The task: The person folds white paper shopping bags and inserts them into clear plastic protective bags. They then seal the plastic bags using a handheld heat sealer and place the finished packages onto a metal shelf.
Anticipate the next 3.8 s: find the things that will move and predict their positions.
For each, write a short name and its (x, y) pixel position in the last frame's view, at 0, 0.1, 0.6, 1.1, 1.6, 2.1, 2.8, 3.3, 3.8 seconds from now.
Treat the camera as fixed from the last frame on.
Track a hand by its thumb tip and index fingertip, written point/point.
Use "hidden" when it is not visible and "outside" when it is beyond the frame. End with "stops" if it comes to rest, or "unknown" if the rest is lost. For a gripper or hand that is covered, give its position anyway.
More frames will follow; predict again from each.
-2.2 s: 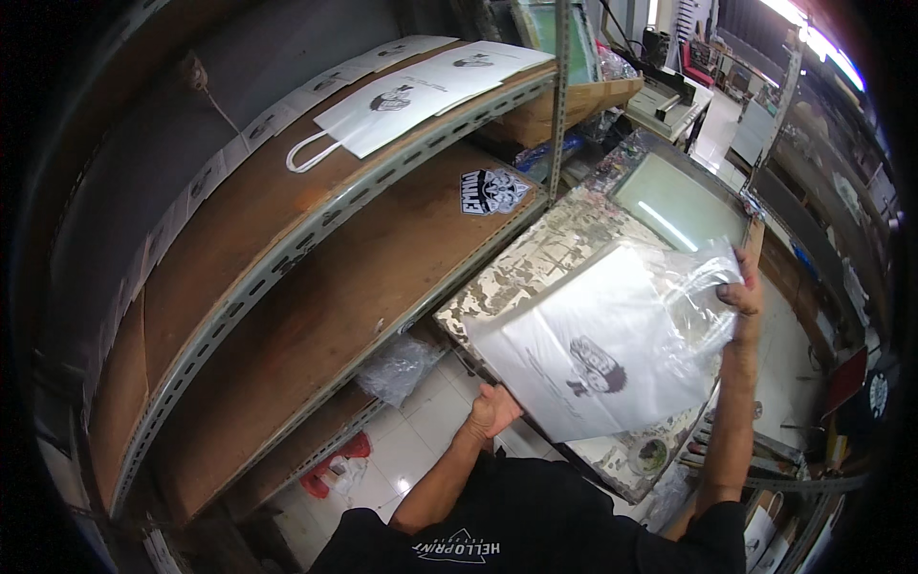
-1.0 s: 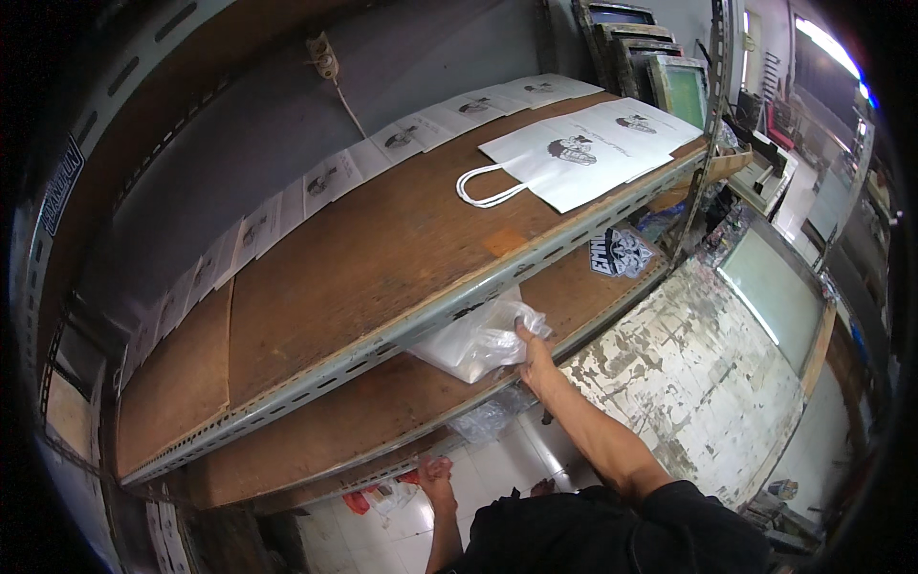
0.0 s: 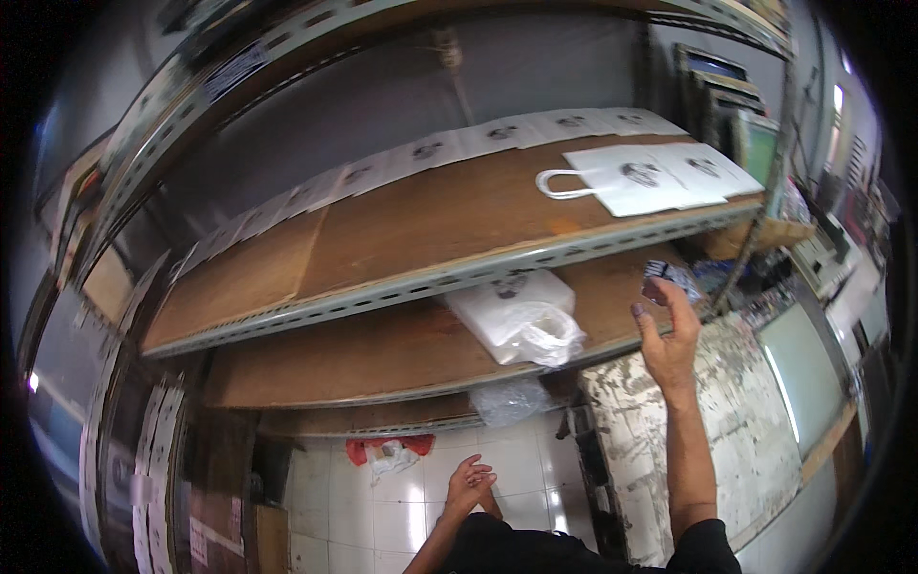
thick stack of white printed paper bags: (255, 224) (255, 224) (255, 224) (255, 224) (234, 240) (267, 219) (259, 224) (211, 243) (275, 221)
left hand: (495, 477)/(480, 456) (484, 473)/(469, 453) (388, 490)/(375, 487) unknown
right hand: (638, 309)/(653, 282) (603, 293)/(615, 261) (292, 208)/(309, 183) (226, 231)/(238, 218) (233, 234)/(244, 208) (278, 193)/(287, 186) (252, 197)/(263, 188) (219, 206)/(228, 195) (299, 201)/(312, 187)

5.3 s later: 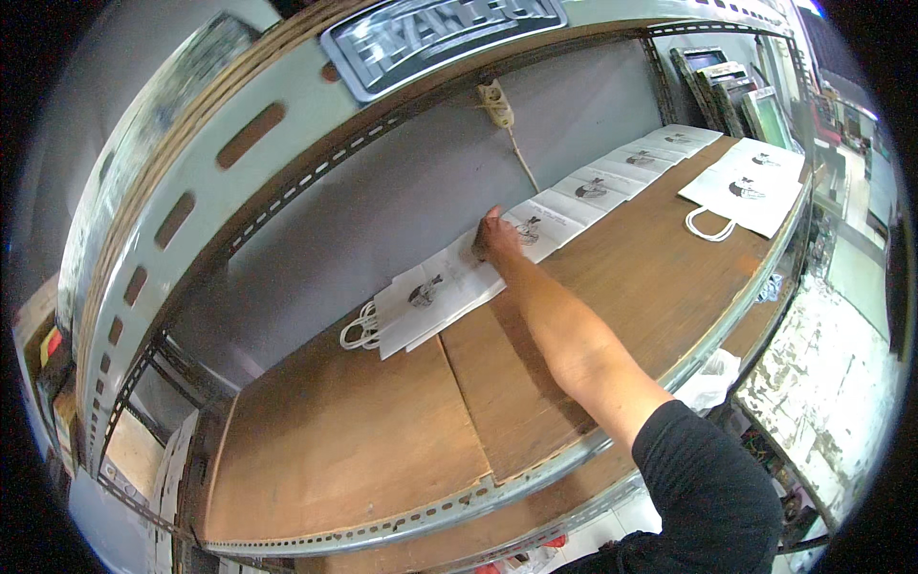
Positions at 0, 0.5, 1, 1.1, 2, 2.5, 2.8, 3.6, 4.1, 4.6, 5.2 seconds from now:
thick stack of white printed paper bags: (430, 294) (429, 266) (488, 259) (493, 249) (558, 210) (565, 206) (569, 198) (632, 204) (792, 192) (820, 389) (819, 397)
right hand: (483, 234)/(499, 211) (458, 200)/(470, 190) (523, 195)/(543, 181) (537, 182)/(552, 178) (585, 169)/(601, 139) (595, 166)/(613, 133) (583, 142)/(596, 112) (734, 214)/(724, 138) (848, 198)/(834, 158) (842, 382)/(844, 357) (826, 218)/(826, 191)

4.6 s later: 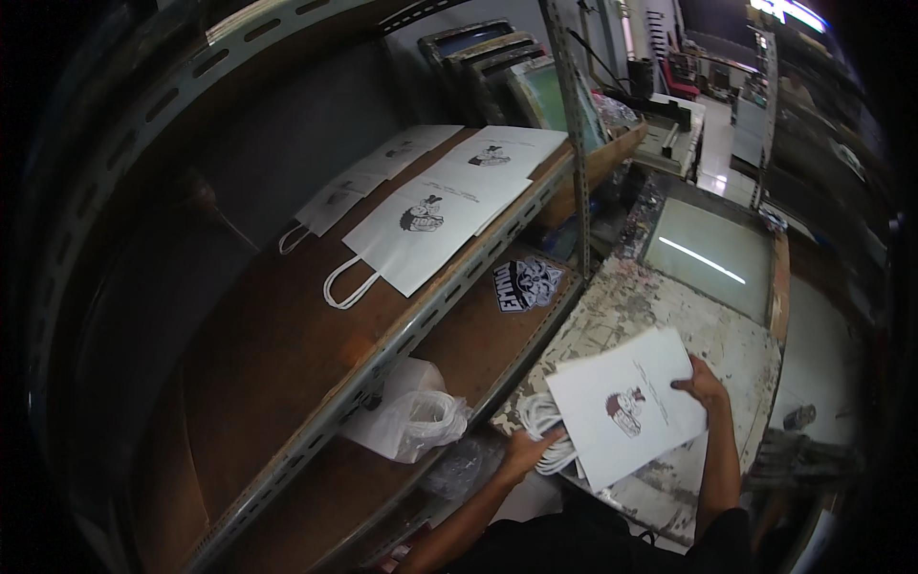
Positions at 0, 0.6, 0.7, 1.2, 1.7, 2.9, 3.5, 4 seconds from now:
few white printed paper bags: (433, 215) (433, 215) (433, 215) (433, 217) (497, 179) (617, 312) (661, 388) hidden
few white printed paper bags: (359, 179) (359, 179) (359, 179) (358, 185) (371, 167) (363, 162) (470, 243) (615, 415)
left hand: (561, 433)/(552, 427) (328, 287)/(321, 257) (310, 257)/(299, 239) (315, 241)/(288, 237) (325, 207)/(315, 216) (281, 182)/(285, 179) (225, 229)/(226, 201) (485, 422)/(496, 400)
right hand: (670, 391)/(675, 357) (598, 218)/(601, 180) (557, 187)/(567, 146) (512, 197)/(527, 159) (559, 132)/(561, 128) (710, 314)/(718, 301) (651, 390)/(614, 374) (703, 404)/(658, 386)

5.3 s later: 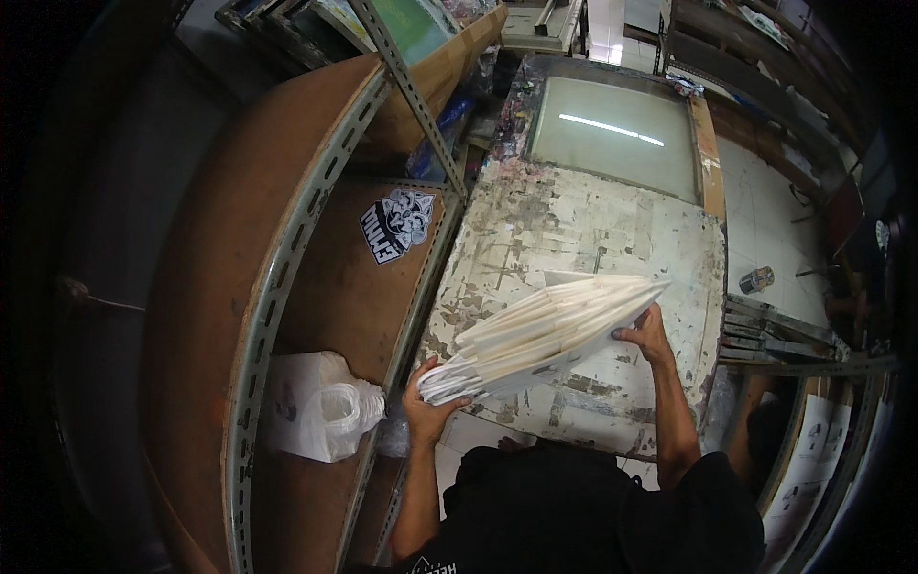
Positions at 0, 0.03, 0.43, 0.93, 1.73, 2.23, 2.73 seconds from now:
thick stack of white printed paper bags: (552, 333) (552, 336) (545, 355) (532, 363) (540, 336) (490, 331) (496, 325)
left hand: (472, 401)/(438, 361) (473, 405)/(438, 363) (475, 415)/(445, 378) (468, 449)/(411, 371) (509, 373)/(493, 329) (439, 343)/(421, 317) (439, 325)/(414, 302)
right hand: (612, 337)/(619, 294) (612, 342)/(617, 297) (604, 365)/(603, 315) (592, 358)/(591, 316) (588, 345)/(589, 313) (512, 290)/(523, 240) (609, 445)/(621, 428)

